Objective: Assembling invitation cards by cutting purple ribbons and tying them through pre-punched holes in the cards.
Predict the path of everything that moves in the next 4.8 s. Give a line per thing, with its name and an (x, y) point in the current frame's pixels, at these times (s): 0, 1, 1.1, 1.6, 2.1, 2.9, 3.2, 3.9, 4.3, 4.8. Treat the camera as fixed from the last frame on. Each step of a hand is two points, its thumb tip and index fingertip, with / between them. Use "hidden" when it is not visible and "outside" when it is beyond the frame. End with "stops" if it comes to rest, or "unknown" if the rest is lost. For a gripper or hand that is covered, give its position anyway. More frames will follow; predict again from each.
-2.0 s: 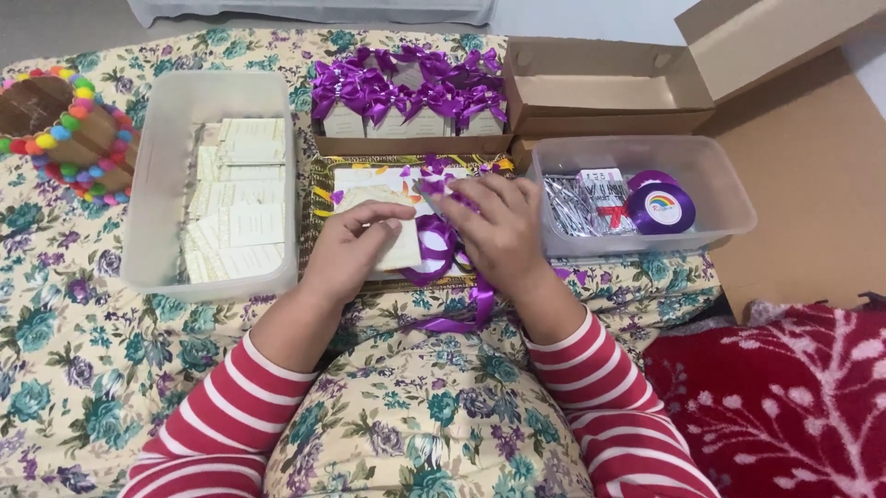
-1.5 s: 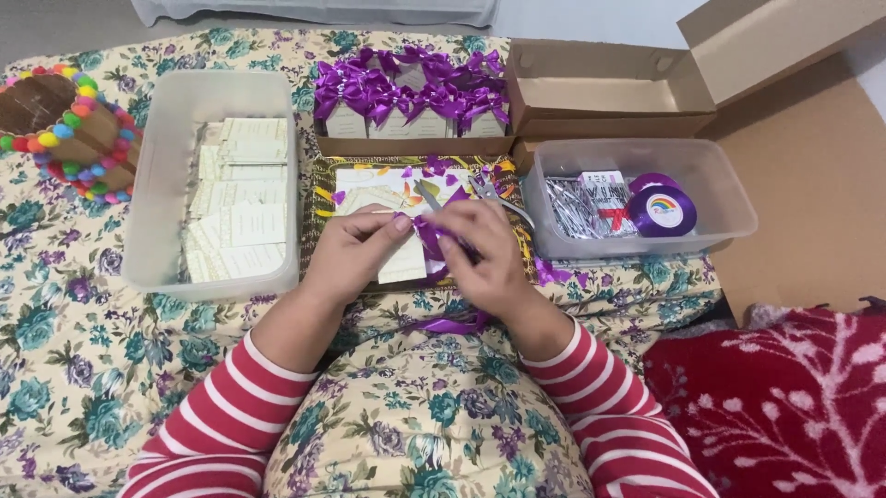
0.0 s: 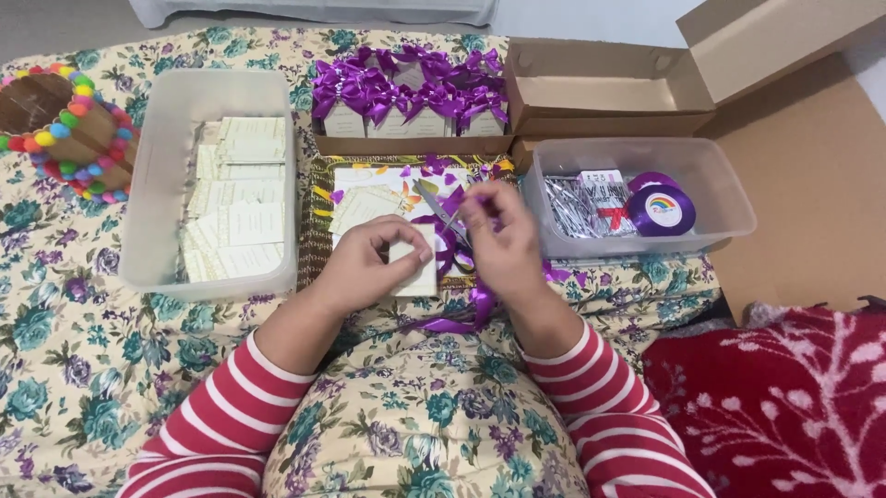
purple ribbon bow: (487, 214) (440, 212) (440, 212) (440, 213) (427, 223) (420, 233) (426, 230) (420, 229) (428, 237) (431, 250)
left hand: (425, 258)/(428, 252) (427, 262)/(419, 238) (426, 263)/(418, 238) (428, 266)/(420, 242) (426, 262)/(415, 225) (429, 255)/(419, 215) (432, 259)/(425, 223) (417, 244)/(415, 211) (421, 239)/(419, 226) (424, 249)/(422, 237)
right hand: (466, 202)/(461, 200) (449, 204)/(446, 204) (451, 202)/(448, 201) (450, 202)/(447, 202) (437, 223)/(435, 222) (441, 229)/(441, 223) (440, 222)/(438, 216) (433, 235)/(433, 221) (448, 224)/(435, 214) (449, 254)/(422, 232)

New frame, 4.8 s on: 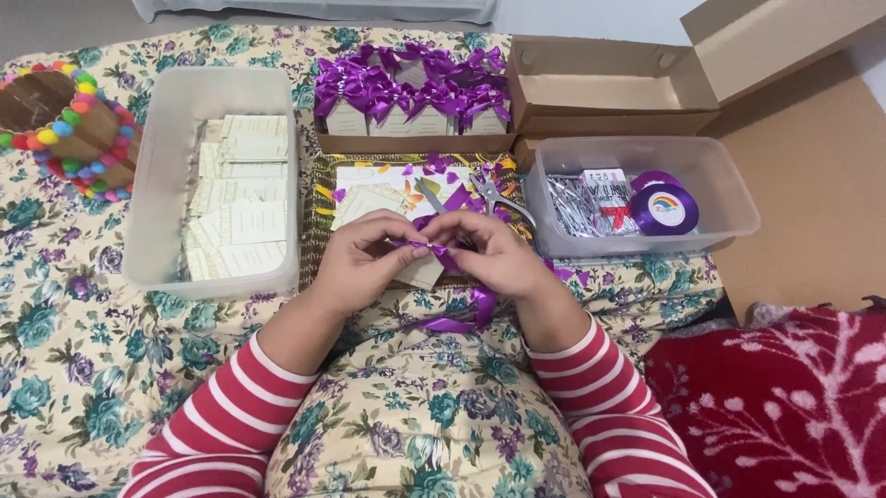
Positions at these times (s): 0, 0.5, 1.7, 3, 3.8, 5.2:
purple ribbon bow: (433, 249) (436, 263) (417, 238) (417, 236) (419, 240) (417, 245)
left hand: (426, 248)/(424, 236) (437, 266)/(437, 256) (414, 241)/(412, 208) (416, 241)/(414, 202) (423, 255)/(412, 192) (419, 254)/(419, 193)
right hand: (451, 253)/(424, 232) (455, 234)/(444, 217) (428, 242)/(419, 237) (423, 247)/(418, 236) (428, 242)/(444, 237) (428, 251)/(426, 233)

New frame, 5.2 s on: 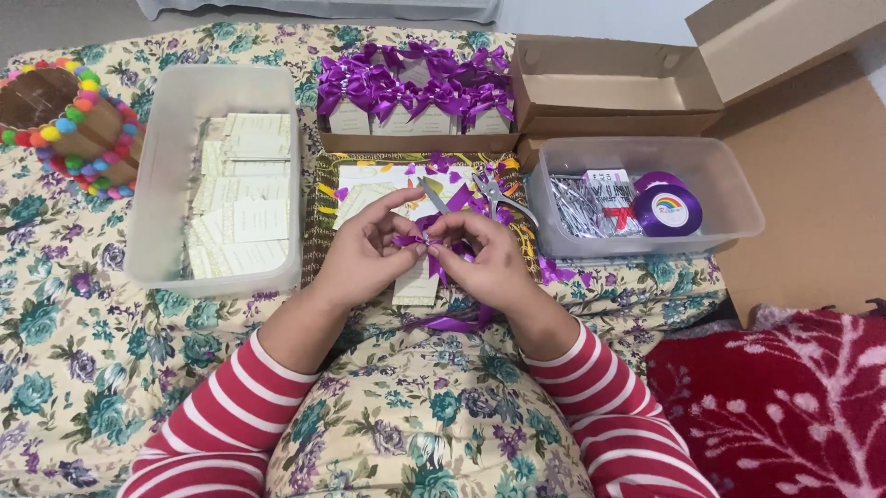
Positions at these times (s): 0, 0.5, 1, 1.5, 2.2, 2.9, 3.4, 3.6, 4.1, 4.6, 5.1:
left hand: (422, 253)/(423, 192) (416, 248)/(414, 206) (418, 250)/(415, 199) (417, 247)/(412, 194) (416, 248)/(411, 192) (419, 249)/(416, 196) (424, 253)/(415, 193) (423, 252)/(416, 192) (420, 259)/(410, 183) (425, 251)/(432, 208) (416, 246)/(421, 200)

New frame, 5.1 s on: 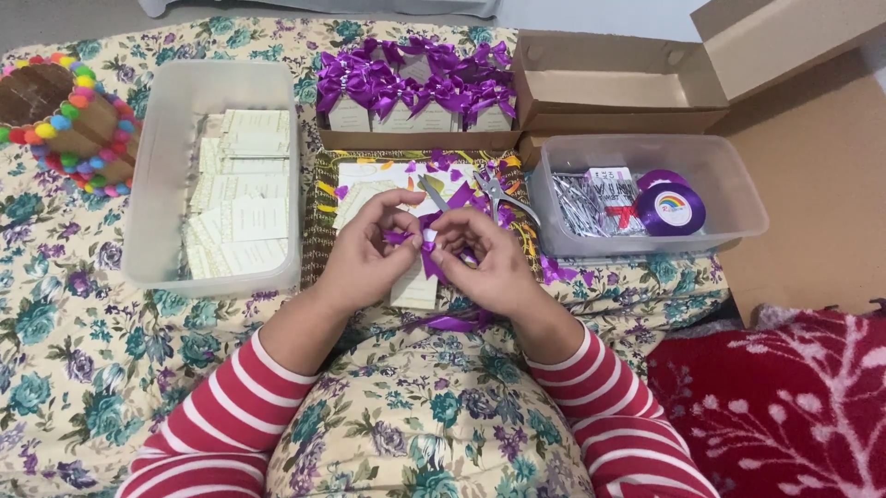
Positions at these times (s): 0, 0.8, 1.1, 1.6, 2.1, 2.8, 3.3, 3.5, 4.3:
cream invitation card: (414, 282) (430, 276) (432, 270) (425, 279) (429, 281) (421, 278) stops
purple ribbon bow: (422, 249) (430, 234) (445, 233) (438, 245) (436, 239) (442, 244) (435, 242) stops
left hand: (417, 245)/(421, 198) (423, 236)/(417, 222) (432, 249)/(430, 240) (433, 255)/(430, 244) (433, 251)/(432, 237) (426, 248)/(425, 237) (429, 250)/(426, 238) (428, 248)/(429, 239) (428, 240)/(427, 234)
right hand: (434, 257)/(435, 224) (440, 243)/(439, 229) (450, 230)/(447, 218) (434, 243)/(436, 227) (443, 239)/(437, 223) (466, 218)/(452, 203) (446, 245)/(443, 237) (447, 244)/(441, 236) (454, 235)/(444, 219)

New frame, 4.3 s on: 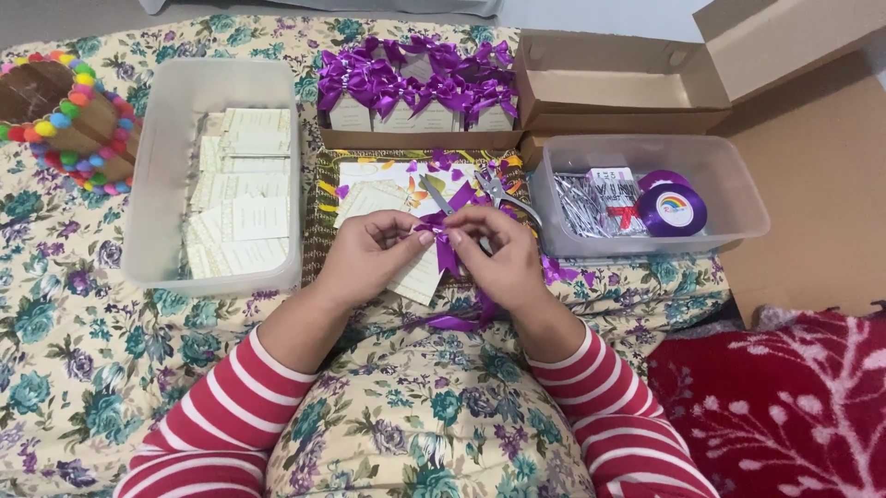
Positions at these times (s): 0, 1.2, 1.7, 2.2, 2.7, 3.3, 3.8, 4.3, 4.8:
cream invitation card: (417, 274) (423, 280) (418, 282) (432, 278) (438, 272) (438, 263) (446, 263) (439, 270) (447, 232)
purple ribbon bow: (436, 238) (431, 238) (427, 238) (436, 235) (437, 235) (443, 229) (444, 231) (440, 231) (444, 204)
left hand: (429, 239)/(428, 234) (423, 255)/(430, 247) (424, 248)/(431, 240) (425, 238)/(428, 239) (422, 242)/(428, 235) (434, 246)/(424, 239) (431, 256)/(426, 262) (427, 241)/(426, 240) (403, 211)/(415, 187)
right hand: (454, 235)/(445, 219) (439, 243)/(434, 234) (440, 244)/(428, 240) (448, 241)/(444, 205) (449, 231)/(447, 209) (461, 226)/(462, 196) (458, 226)/(463, 197) (457, 230)/(459, 200) (462, 201)/(456, 194)

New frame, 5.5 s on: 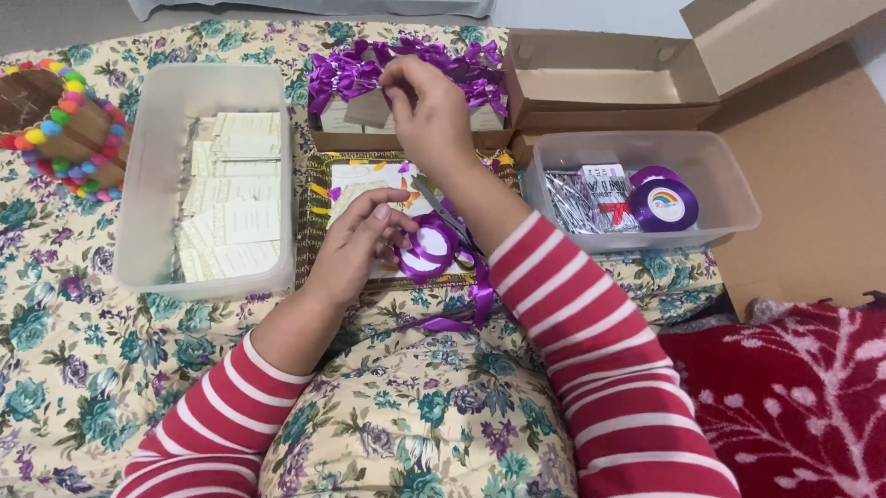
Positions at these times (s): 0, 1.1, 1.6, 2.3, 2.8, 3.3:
purple ribbon spool with loose tail: (428, 246) (428, 246) (420, 251) (402, 245) (360, 229) (350, 228)
black-handled scissors: (450, 220) (450, 220) (450, 220) (450, 220) (450, 225) (444, 201)
left hand: (389, 208)/(409, 198) (372, 202)/(393, 196) (397, 251)/(417, 196) (419, 258)/(427, 206) (392, 235)/(384, 170) (431, 262)/(432, 231)
right hand: (393, 90)/(380, 85) (416, 149)/(377, 119) (430, 242)/(428, 234) (456, 216)/(451, 201) (459, 277)/(460, 252) (465, 234)/(474, 236)

